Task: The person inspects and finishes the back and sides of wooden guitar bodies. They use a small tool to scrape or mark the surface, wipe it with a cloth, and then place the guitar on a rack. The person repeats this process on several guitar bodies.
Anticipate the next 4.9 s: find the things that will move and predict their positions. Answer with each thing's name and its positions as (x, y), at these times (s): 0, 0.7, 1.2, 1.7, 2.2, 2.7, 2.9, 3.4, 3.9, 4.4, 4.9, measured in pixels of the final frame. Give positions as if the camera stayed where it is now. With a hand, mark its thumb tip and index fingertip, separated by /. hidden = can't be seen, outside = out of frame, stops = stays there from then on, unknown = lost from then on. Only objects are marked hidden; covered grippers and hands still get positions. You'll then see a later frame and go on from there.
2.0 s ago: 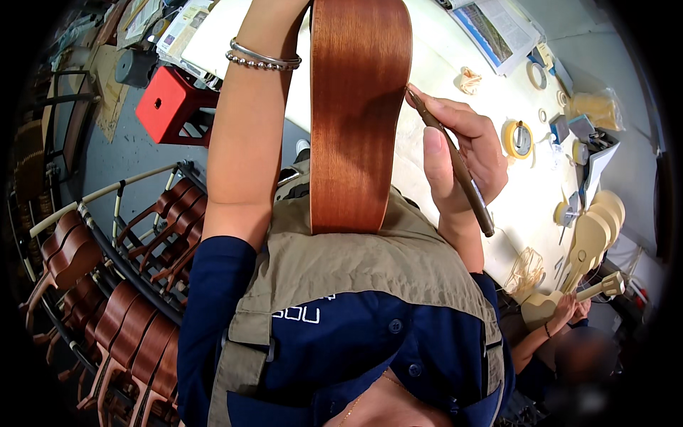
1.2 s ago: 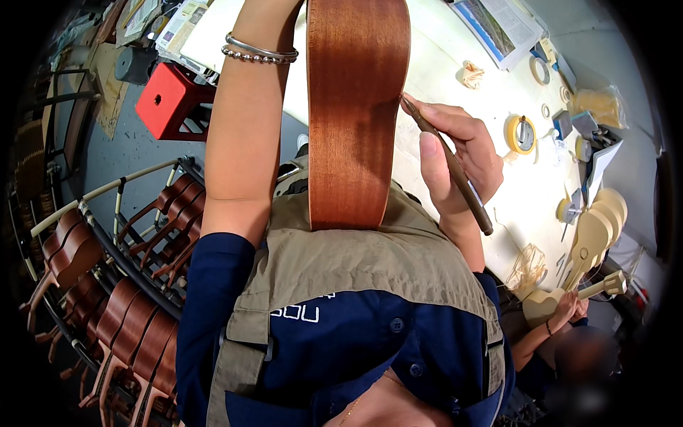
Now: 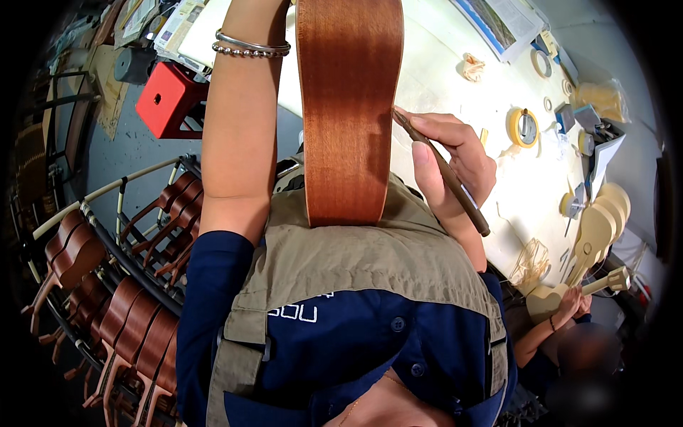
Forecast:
reddish-brown wooden ukulele: (348, 109) (334, 99) (375, 53) (393, 62) (410, 62) (407, 64) stops
brown touch-up marker pen: (444, 171) (469, 184) (452, 116) (458, 84) (451, 105) (461, 88) (461, 84) (462, 83) (461, 85) (457, 87) (453, 89)
small brown marker cap: hidden hidden hidden (297, 170) (316, 169) (334, 168) stops
left hand: outside outside (245, 87)/(260, 80) (307, 157)/(292, 166) (344, 152)/(329, 159) (341, 153)/(325, 157) (340, 153)/(322, 155) (340, 153)/(325, 158) (339, 156)/(324, 160) (340, 157)/(325, 161) (340, 154)/(321, 157)
right hand: (412, 142)/(416, 124) (443, 155)/(448, 135) (441, 81)/(452, 77) (451, 60)/(458, 55) (449, 84)/(463, 73) (455, 68)/(468, 63) (453, 65)/(467, 59) (454, 65)/(466, 56) (451, 66)/(464, 58) (448, 69)/(460, 60) (444, 71)/(456, 62)

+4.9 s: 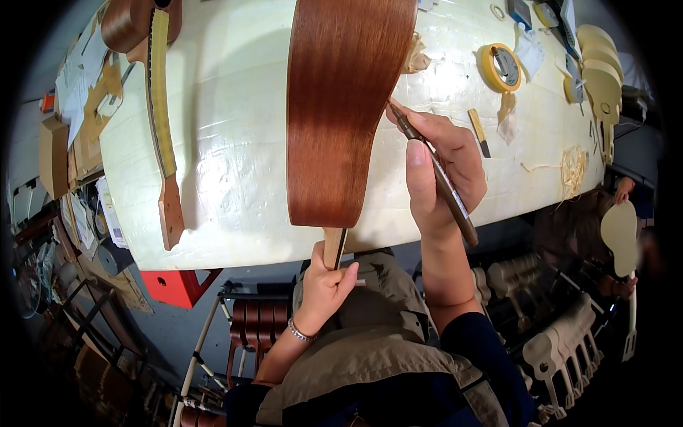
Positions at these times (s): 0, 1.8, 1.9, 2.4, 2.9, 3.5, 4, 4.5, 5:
reddish-brown wooden ukulele: (336, 112) (335, 121) (335, 122) (335, 122) (334, 123) (334, 124) (333, 125) (333, 126) (333, 94)
brown touch-up marker pen: (437, 172) (428, 189) (427, 192) (426, 193) (427, 190) (425, 200) (424, 205) (424, 211) (469, 269)
small brown marker cap: (360, 283) (360, 283) (360, 283) (361, 283) (361, 283) (361, 283) (361, 283) (361, 283) (318, 255)
left hand: (356, 267)/(341, 281) (358, 269)/(351, 276) (358, 269)/(347, 279) (356, 267)/(346, 281) (355, 267)/(344, 280) (355, 267)/(346, 279) (358, 269)/(349, 277) (357, 270)/(349, 278) (310, 241)/(305, 247)
right hand: (405, 143)/(413, 117) (395, 160)/(400, 138) (394, 162)/(399, 140) (394, 164)/(399, 145) (396, 163)/(399, 141) (395, 174)/(397, 151) (395, 182)/(395, 162) (394, 190)/(393, 169) (446, 251)/(448, 233)

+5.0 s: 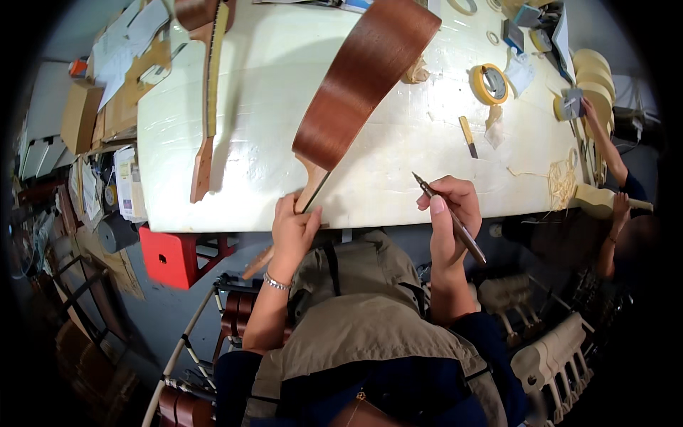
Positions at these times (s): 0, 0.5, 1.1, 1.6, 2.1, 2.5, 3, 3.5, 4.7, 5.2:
reddish-brown wooden ukulele: (350, 94) (347, 92) (347, 92) (328, 88) (303, 217) (309, 271) (300, 233) (312, 232) (343, 219) (334, 220)
brown touch-up marker pen: (450, 217) (456, 242) (463, 221) (448, 131) (468, 142) stops
small brown marker cap: (324, 225) (369, 241) (405, 238) (436, 153) (446, 157) stops
left hand: (319, 211)/(313, 218) (350, 230)/(354, 249) (401, 220)/(394, 239) (262, 181)/(287, 163) (253, 245)/(259, 235) (257, 255)/(263, 245) (176, 292)/(170, 273) (176, 298)/(163, 279) (216, 346)/(157, 295) (196, 293)/(188, 278)
right hand: (432, 200)/(432, 185) (476, 219)/(434, 236) (454, 197)/(434, 227) (446, 142)/(449, 120) (402, 237)/(386, 123) (396, 264)/(371, 229) (389, 219)/(396, 117) (392, 204)/(397, 118) (394, 179)/(388, 131) (421, 172)/(442, 100)

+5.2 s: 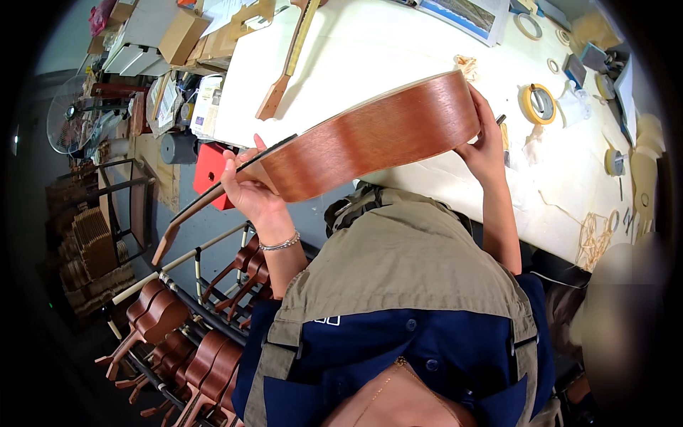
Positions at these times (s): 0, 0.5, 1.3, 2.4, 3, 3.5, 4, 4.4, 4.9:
reddish-brown wooden ukulele: (350, 144) (354, 132) (431, 127) (389, 99) (400, 146) (407, 153) stops
brown touch-up marker pen: (501, 120) (501, 120) (533, 145) (519, 233) (475, 244) (486, 227) (490, 218) stops
small brown marker cap: (474, 147) (474, 147) (527, 98) hidden hidden hidden hidden hidden hidden
left hand: (228, 159)/(228, 151) (219, 105)/(200, 74) (448, 19)/outside outside outside outside outside stops
right hand: (435, 136)/(462, 80) (486, 139)/(491, 134) (548, 132)/(522, 118) (504, 215)/(510, 190) (450, 217)/(463, 201) (463, 192)/(480, 180) (465, 178)/(480, 167) (465, 178)/(479, 166) (463, 183)/(475, 170)

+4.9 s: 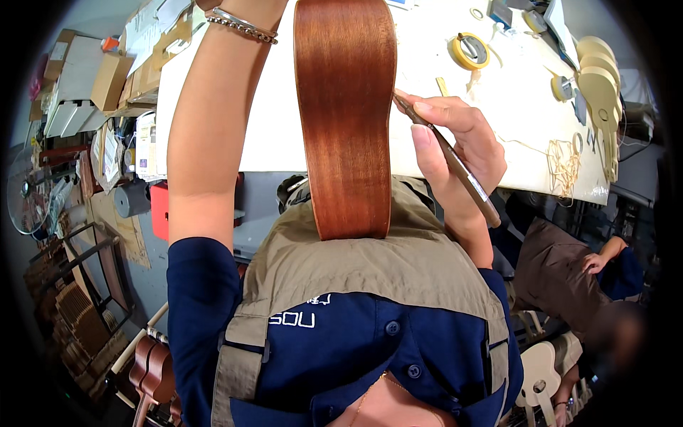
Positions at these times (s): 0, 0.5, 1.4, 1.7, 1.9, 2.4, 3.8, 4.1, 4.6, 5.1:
reddish-brown wooden ukulele: (345, 117) (347, 116) (347, 117) (347, 119) (346, 119) (344, 119) (348, 120) (349, 119) (325, 95) (368, 99)
brown touch-up marker pen: (450, 158) (448, 161) (447, 166) (445, 175) (445, 172) (440, 174) (445, 175) (449, 182) (479, 151) (438, 96)
left hand: outside outside outside outside outside outside outside outside (178, 85)/(193, 75) (283, 165)/(301, 177)
right hand: (411, 125)/(419, 106) (409, 130)/(417, 113) (410, 139)/(416, 123) (407, 149)/(413, 133) (406, 146)/(412, 131) (404, 146)/(410, 130) (408, 148)/(414, 133) (416, 155)/(419, 140) (470, 121)/(470, 107) (424, 67)/(435, 58)

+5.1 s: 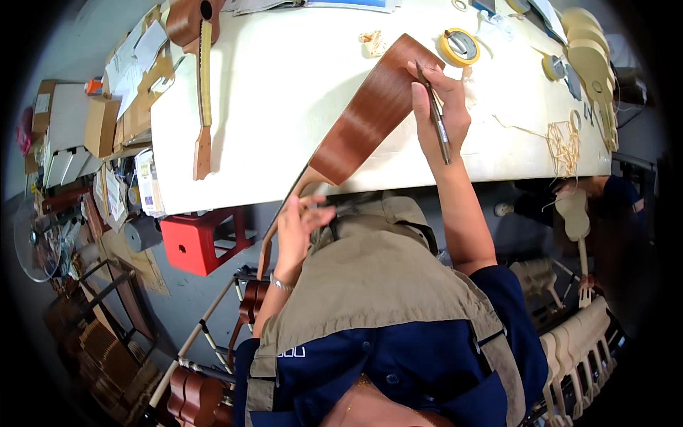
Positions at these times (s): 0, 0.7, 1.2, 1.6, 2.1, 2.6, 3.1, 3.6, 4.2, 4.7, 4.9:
reddish-brown wooden ukulele: (365, 123) (370, 128) (369, 128) (371, 126) (371, 128) (374, 132) (375, 134) (376, 134) (375, 134) (360, 105) (357, 104)
brown touch-up marker pen: (435, 113) (422, 176) (420, 168) (424, 164) (425, 166) (417, 172) (414, 177) (410, 182) (406, 185) (442, 205) (434, 203)
left hand: (290, 196)/(310, 205) (310, 205)/(310, 207) (310, 202)/(310, 205) (310, 203)/(310, 206) (310, 203)/(311, 206) (310, 204)/(309, 208) (310, 204)/(309, 209) (310, 205)/(310, 207) (311, 204)/(310, 207) (291, 168)/(288, 178) (276, 164)/(278, 169)
right hand: (418, 84)/(429, 73) (405, 156)/(422, 139) (406, 142)/(419, 130) (409, 134)/(421, 123) (408, 135)/(420, 124) (402, 146)/(414, 134) (400, 151)/(409, 139) (395, 157)/(404, 144) (391, 162)/(400, 149) (426, 179)/(437, 168) (419, 188)/(424, 172)

